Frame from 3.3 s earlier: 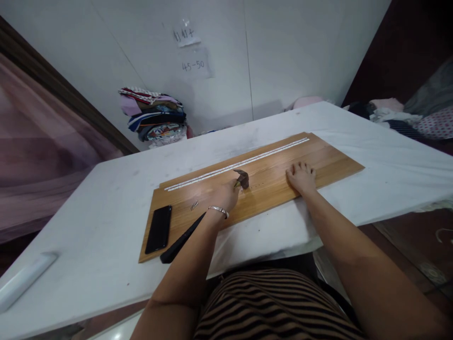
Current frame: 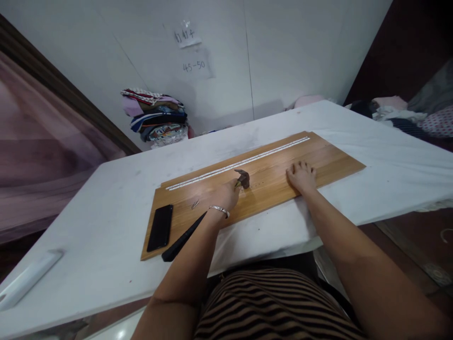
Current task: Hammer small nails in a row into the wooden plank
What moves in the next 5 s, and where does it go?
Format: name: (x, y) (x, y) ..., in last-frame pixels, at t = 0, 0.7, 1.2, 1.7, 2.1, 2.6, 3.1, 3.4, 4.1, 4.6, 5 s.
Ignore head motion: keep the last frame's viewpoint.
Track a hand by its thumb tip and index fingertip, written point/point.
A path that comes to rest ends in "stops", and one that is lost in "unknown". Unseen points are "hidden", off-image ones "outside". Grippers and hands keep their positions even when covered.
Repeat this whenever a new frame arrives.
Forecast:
claw hammer with black handle: (205, 214) (205, 214) (207, 216) (242, 212) (274, 209) (287, 209) stops
right hand: (290, 169)/(293, 169) (290, 169)/(293, 168) (291, 169)/(293, 166) (246, 186)/(247, 179) (245, 178)/(252, 178) (259, 187)/(261, 185) (261, 188)/(262, 188) stops

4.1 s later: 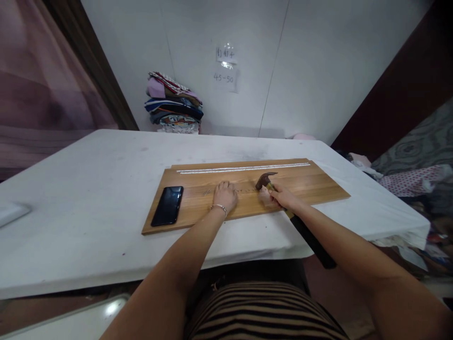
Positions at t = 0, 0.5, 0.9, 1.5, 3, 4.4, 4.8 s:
left hand: (234, 191)/(234, 190) (234, 190)/(234, 189) (234, 190)/(234, 189) (233, 191)/(236, 192) (208, 194)/(207, 196) (219, 205)/(222, 202) (226, 191)/(230, 190)

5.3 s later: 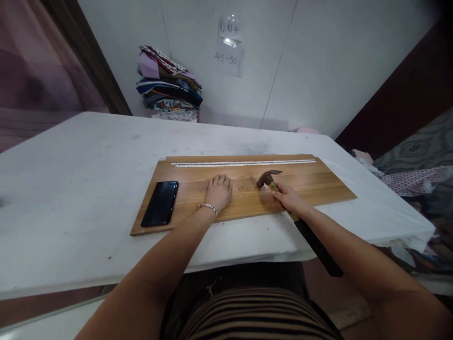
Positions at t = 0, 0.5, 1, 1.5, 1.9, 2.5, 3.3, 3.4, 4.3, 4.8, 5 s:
left hand: (230, 186)/(231, 184) (230, 185)/(231, 184) (230, 185)/(230, 184) (230, 185)/(230, 184) (230, 185)/(230, 185) (230, 185)/(230, 185) (230, 185)/(231, 184) (230, 185)/(230, 184) (231, 186)/(231, 189) (208, 183)/(211, 182) (201, 188)/(202, 190)

